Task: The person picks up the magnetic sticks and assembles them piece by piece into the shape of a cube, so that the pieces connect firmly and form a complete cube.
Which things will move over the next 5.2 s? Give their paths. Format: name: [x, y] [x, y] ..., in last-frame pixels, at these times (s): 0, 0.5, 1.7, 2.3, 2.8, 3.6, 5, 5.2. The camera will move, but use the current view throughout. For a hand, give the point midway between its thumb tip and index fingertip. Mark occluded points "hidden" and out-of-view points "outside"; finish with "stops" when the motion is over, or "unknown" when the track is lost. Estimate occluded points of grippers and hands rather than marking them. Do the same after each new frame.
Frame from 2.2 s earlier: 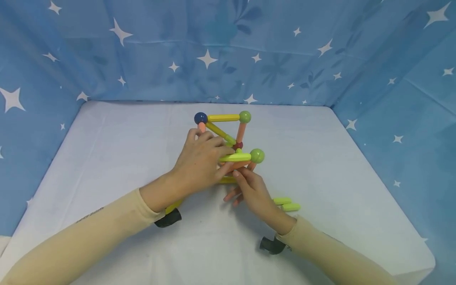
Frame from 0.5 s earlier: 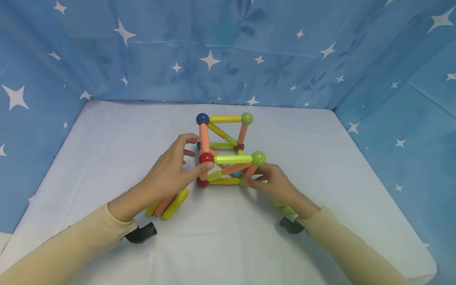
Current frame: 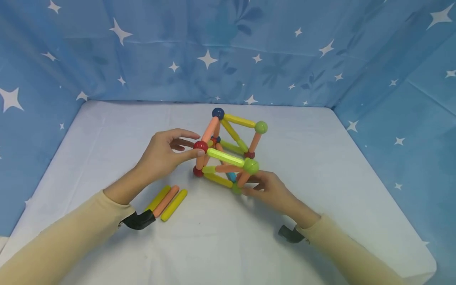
long yellow magnetic stick: [174, 205] [174, 205] [174, 205] [174, 205] [178, 215] [225, 180] [231, 155] [233, 153]
left hand: [204, 146] [206, 117] [214, 154] [214, 153] [214, 153] [212, 153] [221, 156] [222, 155]
right hand: [240, 186] [232, 193] [253, 185] [190, 212] [196, 212] [238, 185] [274, 158] [269, 161]

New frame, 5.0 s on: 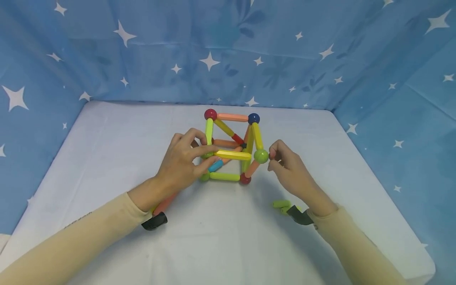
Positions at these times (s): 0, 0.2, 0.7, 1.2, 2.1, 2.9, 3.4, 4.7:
short lime-green magnetic stick: [281, 203] [281, 203] [281, 203] [276, 203] [249, 209] [226, 201] [234, 171] [238, 173]
left hand: [222, 156] [223, 156] [212, 152] [211, 156] stops
right hand: [275, 159] [270, 162] [280, 203] [277, 206] [253, 212] [228, 204] [241, 175] [184, 202]

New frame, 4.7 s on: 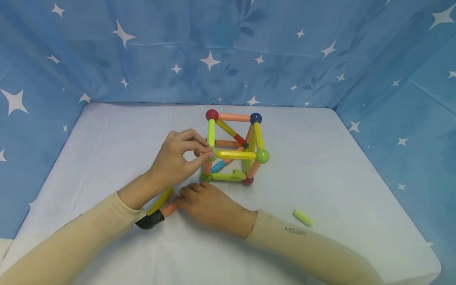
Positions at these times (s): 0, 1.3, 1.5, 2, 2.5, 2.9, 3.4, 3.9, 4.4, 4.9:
long orange magnetic stick: [171, 207] [223, 170] [223, 168] stops
short lime-green magnetic stick: [303, 218] hidden hidden hidden hidden hidden hidden hidden [305, 215] [280, 198]
right hand: [186, 204] [229, 174] [230, 173] [230, 172] [232, 171] [235, 171] [242, 175] [292, 205] [306, 221] [284, 202]

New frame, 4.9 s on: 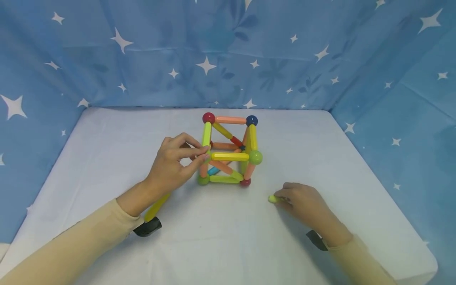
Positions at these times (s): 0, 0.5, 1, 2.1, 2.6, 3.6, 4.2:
short lime-green magnetic stick: [276, 199] [274, 141] [236, 129] [241, 128] [240, 129] [237, 130] [237, 130]
right hand: [281, 203] [276, 145] [239, 132] [243, 131] [245, 132] unknown

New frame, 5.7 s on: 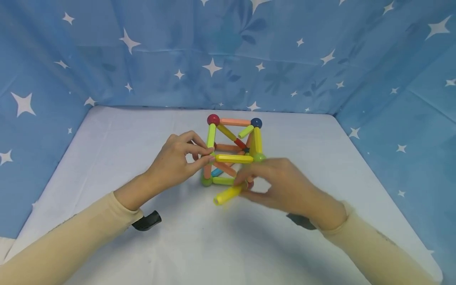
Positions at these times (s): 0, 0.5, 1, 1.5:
long yellow magnetic stick: [229, 194] [222, 142] [225, 144] [225, 146]
right hand: [241, 193] [232, 143] stops

